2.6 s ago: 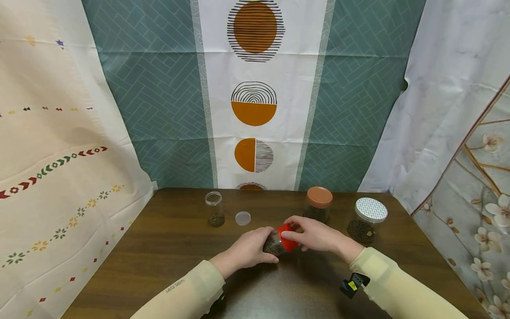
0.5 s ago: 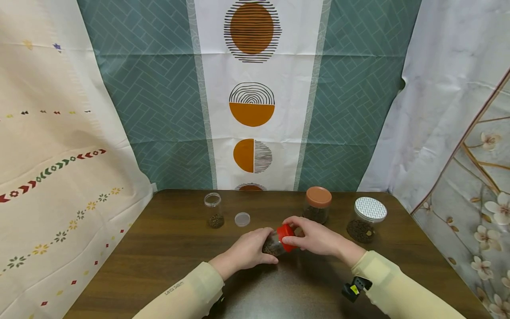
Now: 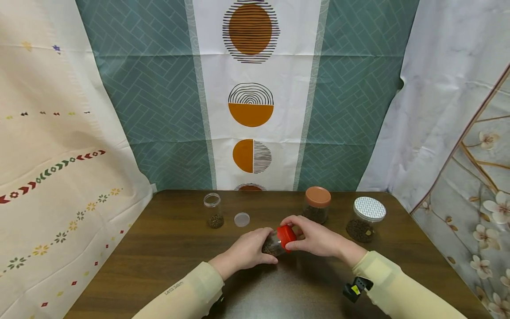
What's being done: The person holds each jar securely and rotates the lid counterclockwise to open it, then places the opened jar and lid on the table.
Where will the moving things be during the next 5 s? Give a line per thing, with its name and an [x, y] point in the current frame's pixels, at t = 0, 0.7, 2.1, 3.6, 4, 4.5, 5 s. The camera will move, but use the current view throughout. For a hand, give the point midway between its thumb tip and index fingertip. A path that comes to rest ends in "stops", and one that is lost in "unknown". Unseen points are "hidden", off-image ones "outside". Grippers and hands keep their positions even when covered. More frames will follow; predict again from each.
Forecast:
small clear jar with dark contents: [272, 245] [274, 243] [235, 236] [212, 230] stops
red lid: [286, 237] [291, 236] [273, 234] [238, 235] [238, 236] stops
left hand: [274, 248] [273, 248] [235, 243] [212, 236] stops
right hand: [281, 237] [286, 236] [267, 232] [235, 235] [235, 236] [234, 240] [234, 241]

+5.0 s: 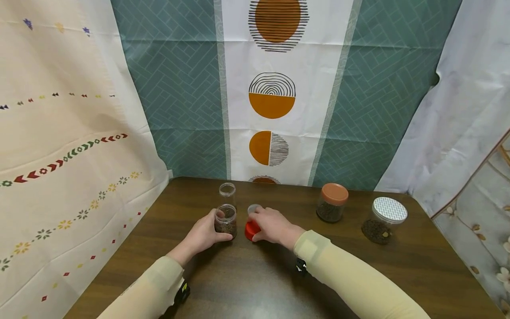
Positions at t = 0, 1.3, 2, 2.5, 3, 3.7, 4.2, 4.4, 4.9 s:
red lid: [253, 230] [265, 230] stops
left hand: [225, 228] [223, 212] [249, 215] [267, 218] [276, 216] [287, 211] [294, 207] unknown
right hand: [248, 232] [255, 225] [284, 219] [304, 218] [321, 212] [331, 203] [329, 197] [329, 195] [325, 193]

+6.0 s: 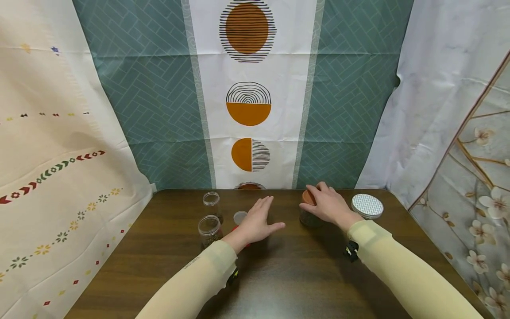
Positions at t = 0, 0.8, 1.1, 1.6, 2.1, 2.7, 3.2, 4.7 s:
medium clear jar with dark contents: [308, 216] [297, 226] [290, 231] [278, 235] [277, 235] [278, 239] stops
terracotta lid: [309, 197] [302, 206] [297, 210] [291, 217] [288, 222] [290, 227] [290, 233] [292, 233]
left hand: [276, 211] [274, 220] [274, 222] [275, 228] [276, 235] [278, 241] stops
right hand: [302, 197] [293, 202] [287, 206] [281, 214] [279, 219] [280, 225] [283, 224] [284, 226]

